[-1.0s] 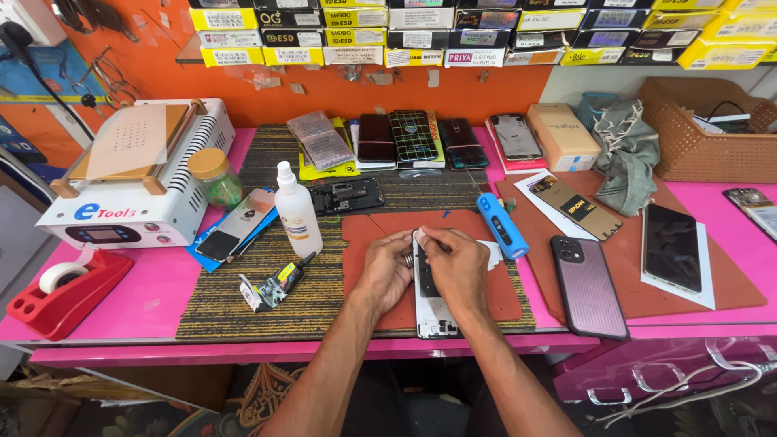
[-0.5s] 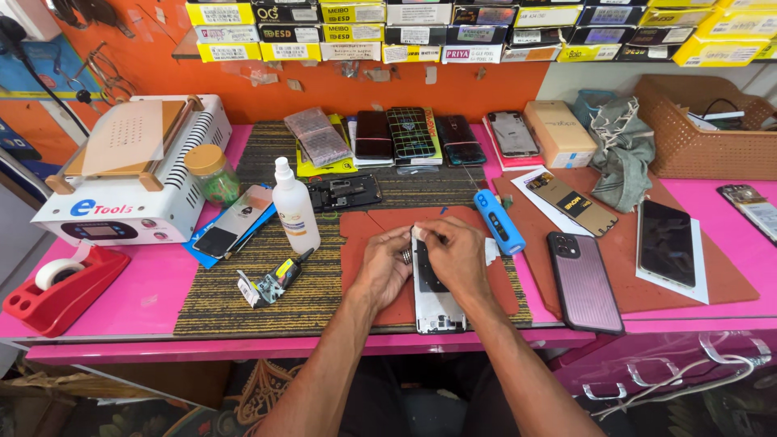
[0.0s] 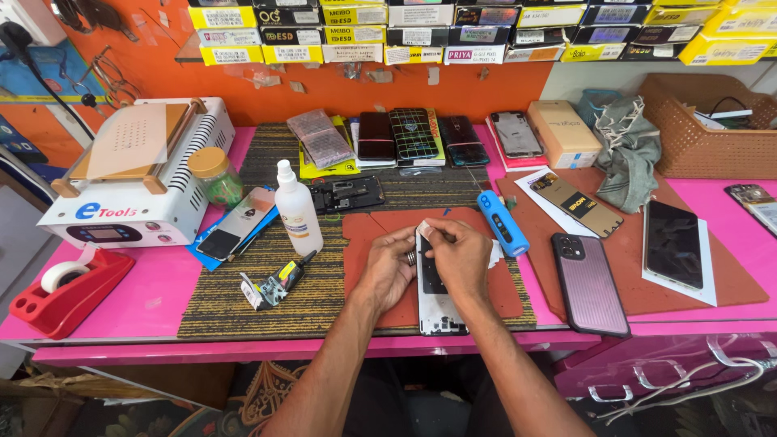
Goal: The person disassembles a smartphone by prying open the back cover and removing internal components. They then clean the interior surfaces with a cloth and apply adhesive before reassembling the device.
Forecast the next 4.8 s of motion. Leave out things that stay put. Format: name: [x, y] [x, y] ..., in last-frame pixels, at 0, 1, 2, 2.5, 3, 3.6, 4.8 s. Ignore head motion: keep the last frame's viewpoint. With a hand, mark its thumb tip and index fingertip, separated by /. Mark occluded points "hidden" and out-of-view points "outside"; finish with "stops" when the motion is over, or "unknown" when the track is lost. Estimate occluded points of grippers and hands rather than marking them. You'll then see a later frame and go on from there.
opened smartphone chassis, silver and black: [438, 286] [438, 287] [441, 285] [442, 285] [444, 284] [414, 280] [419, 290]
small soiled greyish wipe: [425, 229] [422, 234] [426, 260] [422, 275] [472, 267] hidden [509, 287]
white cleaning cloth: [494, 252] [494, 252] [494, 252] [494, 252] [494, 252] [476, 251] [463, 257]
left hand: [412, 238]/[428, 225] [411, 239]/[427, 226] [411, 240]/[428, 230] [412, 242]/[428, 234] [430, 255]/[437, 236] [435, 250]/[437, 248] [414, 316]/[408, 267]
right hand: [428, 228]/[428, 218] [424, 231]/[425, 222] [431, 257]/[424, 247] [429, 274]/[422, 265] [478, 270]/[473, 260] [481, 259]/[478, 239] [463, 258]/[456, 246]

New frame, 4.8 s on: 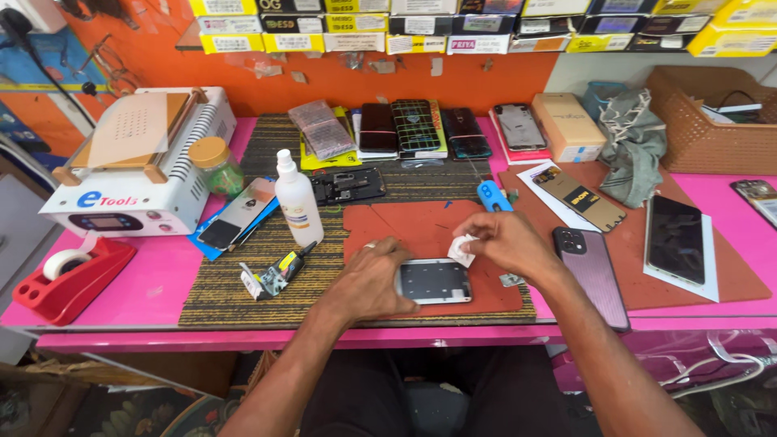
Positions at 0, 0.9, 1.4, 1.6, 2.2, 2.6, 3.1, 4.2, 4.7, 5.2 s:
white cleaning cloth: [463, 249] [460, 255] [439, 235] [432, 228] [443, 252] [406, 260] hidden [452, 253] [471, 267] [472, 275]
left hand: [413, 307]/[408, 259] [377, 248]/[383, 239] [371, 233]/[368, 228] [400, 251]/[387, 240] [388, 251]/[390, 245] [386, 239]/[382, 227] [403, 238]/[392, 220] [403, 245]/[391, 240] [416, 258]/[397, 253] [410, 262]/[399, 263]
right hand: [463, 251]/[456, 239] [455, 260]/[454, 254] [383, 245]/[378, 241] [435, 224]/[432, 223] [454, 255]/[446, 251] [412, 254]/[407, 249] [419, 252]/[415, 248] [460, 253]/[456, 249] [480, 271]/[478, 270] [495, 279]/[485, 272]

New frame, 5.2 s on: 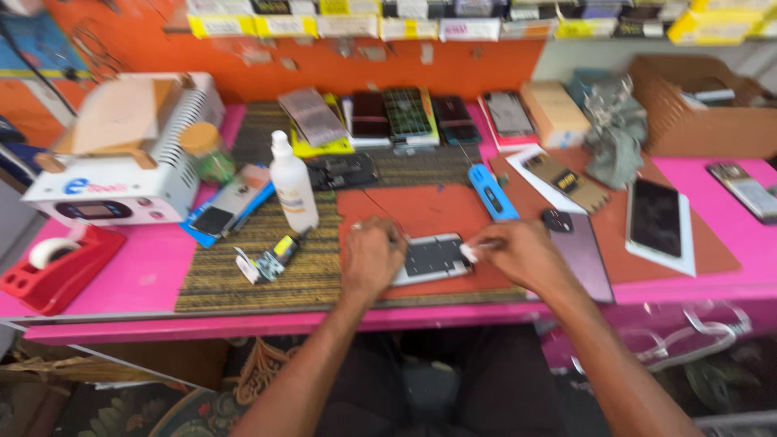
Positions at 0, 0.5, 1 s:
white cleaning cloth: [469, 252] [447, 273] [377, 278]
right hand: [488, 260]/[478, 253] [457, 281]/[448, 275] [386, 280]/[380, 272]

